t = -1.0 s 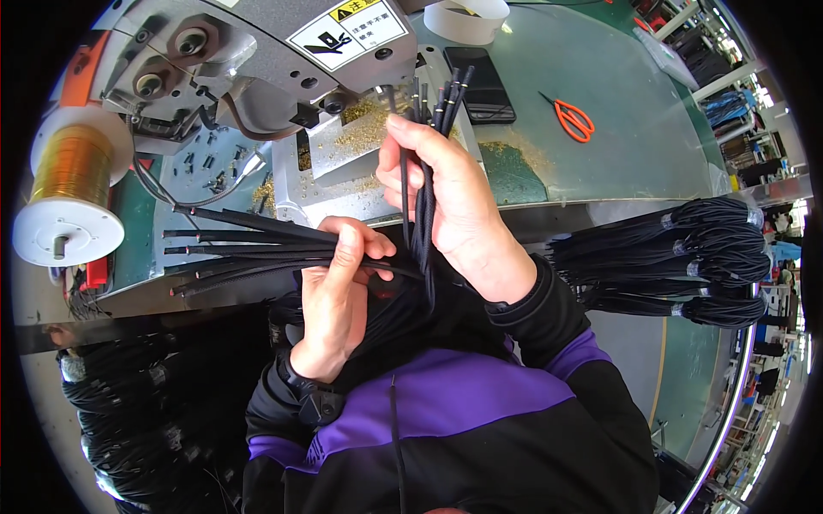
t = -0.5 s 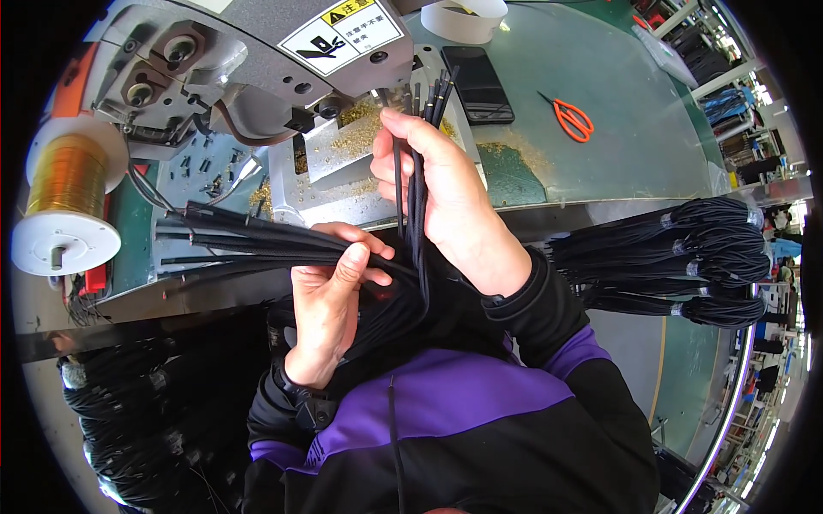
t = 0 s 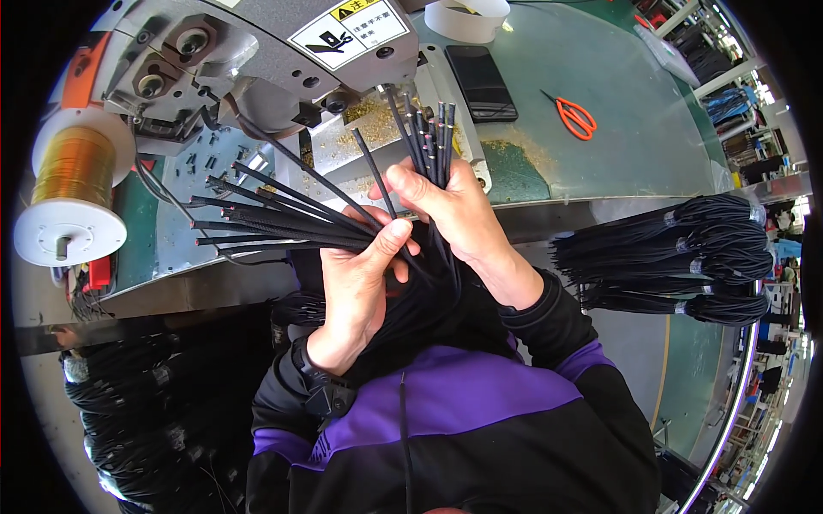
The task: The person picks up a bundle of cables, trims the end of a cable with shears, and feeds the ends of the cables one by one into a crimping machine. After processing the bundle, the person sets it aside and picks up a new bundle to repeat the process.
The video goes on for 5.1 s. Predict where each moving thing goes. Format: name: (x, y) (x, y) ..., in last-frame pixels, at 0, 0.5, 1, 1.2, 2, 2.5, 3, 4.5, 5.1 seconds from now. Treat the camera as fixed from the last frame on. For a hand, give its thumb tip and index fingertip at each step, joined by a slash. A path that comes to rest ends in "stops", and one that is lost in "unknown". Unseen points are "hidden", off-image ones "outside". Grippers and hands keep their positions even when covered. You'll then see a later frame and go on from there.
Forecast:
bundle of black cables: (422, 257) (422, 255) (436, 267) (429, 260) (418, 250) (429, 258) (422, 253) (429, 258) (418, 252)
left hand: (404, 228)/(393, 223) (362, 223)/(374, 218) (415, 251)/(420, 248) (389, 237)/(400, 233) (374, 212)/(384, 212) (395, 229)/(398, 225) (367, 212)/(380, 204) (399, 225)/(406, 222) (373, 215)/(377, 199)
right hand: (392, 175)/(384, 191) (418, 133)/(404, 169) (404, 154)/(392, 185) (407, 138)/(394, 171) (400, 115)/(383, 142) (404, 146)/(399, 176) (402, 127)/(399, 165) (397, 160)/(390, 176) (398, 112)/(388, 136)

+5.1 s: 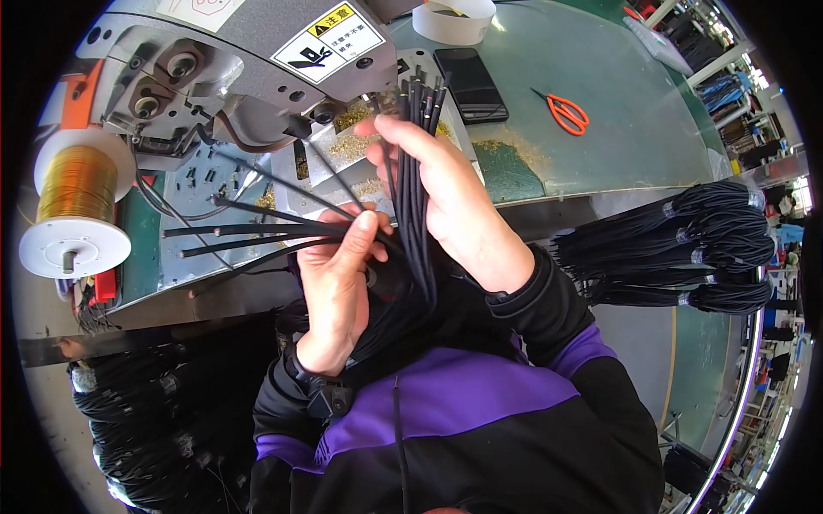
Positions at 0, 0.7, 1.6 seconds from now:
left hand: (366, 220)/(370, 204) (390, 227)/(391, 238) (378, 214)/(386, 214)

